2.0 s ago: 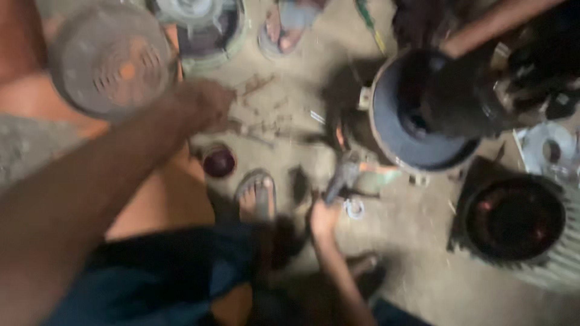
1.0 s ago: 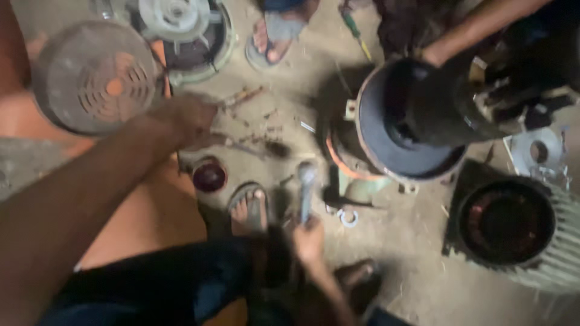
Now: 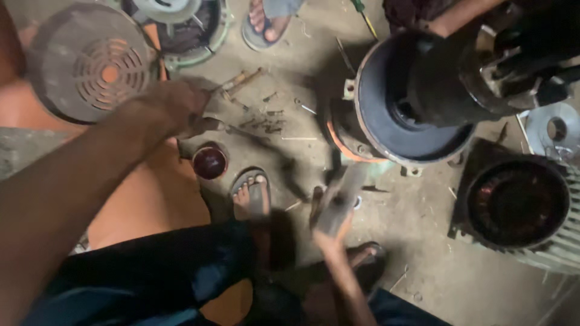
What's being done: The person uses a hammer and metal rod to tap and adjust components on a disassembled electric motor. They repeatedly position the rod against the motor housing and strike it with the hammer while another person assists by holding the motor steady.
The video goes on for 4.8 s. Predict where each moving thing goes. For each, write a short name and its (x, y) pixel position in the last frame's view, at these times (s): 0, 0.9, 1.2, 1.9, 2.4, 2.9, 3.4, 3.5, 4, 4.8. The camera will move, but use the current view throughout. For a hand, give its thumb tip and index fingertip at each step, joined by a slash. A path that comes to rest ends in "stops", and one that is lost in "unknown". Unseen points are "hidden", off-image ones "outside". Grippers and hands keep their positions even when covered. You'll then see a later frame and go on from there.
metal-handled hammer: (339, 201) (322, 234) (301, 178) (305, 187) (360, 212) (443, 214) (399, 185) (412, 195) (430, 191) (412, 192)
left hand: (217, 128)/(204, 100) (228, 121)/(222, 92) (242, 117)/(227, 95) (207, 91)/(201, 84) (207, 112)/(200, 89) (212, 119)/(199, 100) (167, 110)/(154, 97) (166, 110)/(156, 102) (145, 103)/(135, 88) (147, 106)/(156, 91)
right hand: (323, 206)/(325, 201) (299, 208)/(308, 203) (291, 194)/(303, 191) (295, 217)/(299, 223) (368, 237)/(370, 226) (415, 226)/(415, 225) (383, 207)/(389, 201) (395, 215)/(399, 213) (401, 202)/(405, 193) (391, 211)/(395, 208)

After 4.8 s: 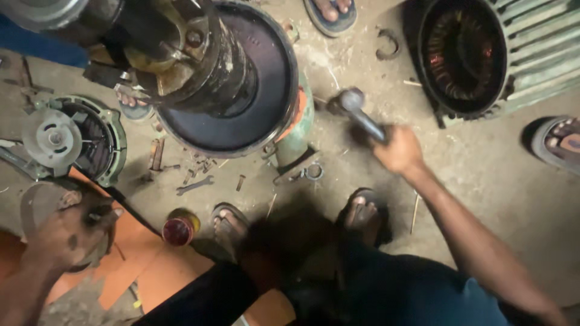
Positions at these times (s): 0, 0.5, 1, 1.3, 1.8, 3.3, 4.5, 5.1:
metal-handled hammer: (362, 116) (390, 133) (376, 183) stops
left hand: (108, 225)/(109, 207) (187, 215)/(177, 201) (255, 152)/(245, 150) (255, 153)/(251, 146) (259, 156)/(256, 151) (273, 144)/(263, 145) (275, 137)/(256, 132) (281, 131)/(264, 125)
right hand: (371, 142)/(376, 134) (398, 158)/(408, 151) (328, 111)/(328, 97) (303, 94)/(290, 72) (293, 99)/(290, 72) (297, 88)/(298, 66) (310, 121)/(299, 106) (301, 112)/(294, 99)

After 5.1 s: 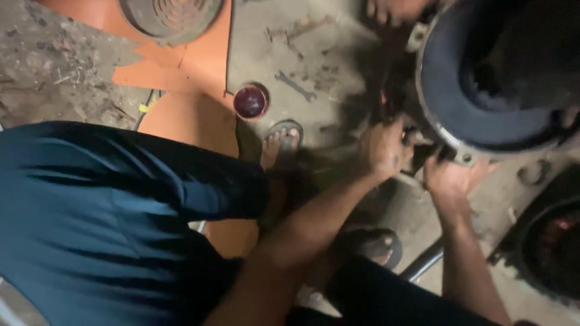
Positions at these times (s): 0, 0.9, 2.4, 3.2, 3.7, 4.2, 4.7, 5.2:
left hand: (412, 139)/(408, 120) (402, 146)/(415, 119) (389, 155)/(380, 117) (398, 107)/(389, 93) (408, 102)/(412, 90) (426, 129)/(419, 111) (421, 131)/(421, 119) (418, 136)/(410, 124)
right hand: (440, 145)/(449, 132) (575, 209)/outside (430, 201)/(435, 184) (446, 209)/(450, 198) (454, 213)/(451, 201) (448, 200)/(452, 195) (460, 189)/(472, 187) (478, 179)/(493, 172)

